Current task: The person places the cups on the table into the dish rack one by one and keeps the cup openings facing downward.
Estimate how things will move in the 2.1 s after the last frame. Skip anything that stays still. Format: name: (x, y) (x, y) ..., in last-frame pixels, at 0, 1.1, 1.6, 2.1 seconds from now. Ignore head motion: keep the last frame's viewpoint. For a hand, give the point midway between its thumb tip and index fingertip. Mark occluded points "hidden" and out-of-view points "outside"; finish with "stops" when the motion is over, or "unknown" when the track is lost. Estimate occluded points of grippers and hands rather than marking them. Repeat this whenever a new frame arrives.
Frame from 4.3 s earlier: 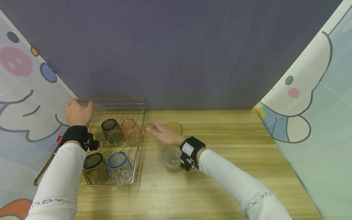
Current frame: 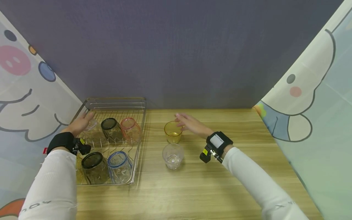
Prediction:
right hand: (174, 115) (214, 109) (222, 110) (221, 115)

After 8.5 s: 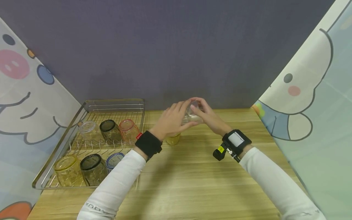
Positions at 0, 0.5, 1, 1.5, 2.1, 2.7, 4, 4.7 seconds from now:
clear ribbed glass cup: (192, 113) (190, 119) (185, 116) (182, 120) (173, 115) (164, 111) (155, 107) (154, 104)
left hand: (194, 111) (189, 111) (176, 104) (174, 109) (165, 106) (155, 101) (145, 96) (144, 92)
right hand: (191, 102) (188, 107) (188, 103) (185, 108) (199, 101) (215, 98) (201, 96) (174, 106)

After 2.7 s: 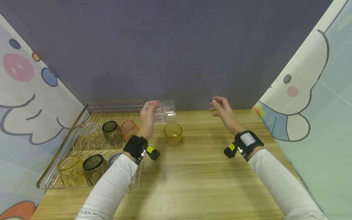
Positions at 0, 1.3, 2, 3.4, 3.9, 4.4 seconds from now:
clear ribbed glass cup: (165, 112) (156, 107) (155, 105) (137, 105) (133, 110) (135, 109)
left hand: (156, 102) (147, 97) (145, 93) (131, 95) (130, 102) (133, 104)
right hand: (215, 98) (201, 97) (175, 107) (156, 155) (163, 154) (164, 149)

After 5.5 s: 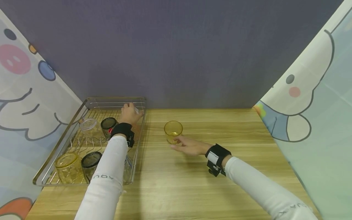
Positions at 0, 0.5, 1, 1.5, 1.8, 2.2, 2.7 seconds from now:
left hand: (135, 109) (134, 107) (133, 105) (132, 105) (133, 105) (132, 103) (128, 99)
right hand: (171, 144) (172, 144) (169, 145) (160, 146) (159, 145) (162, 139) (172, 125)

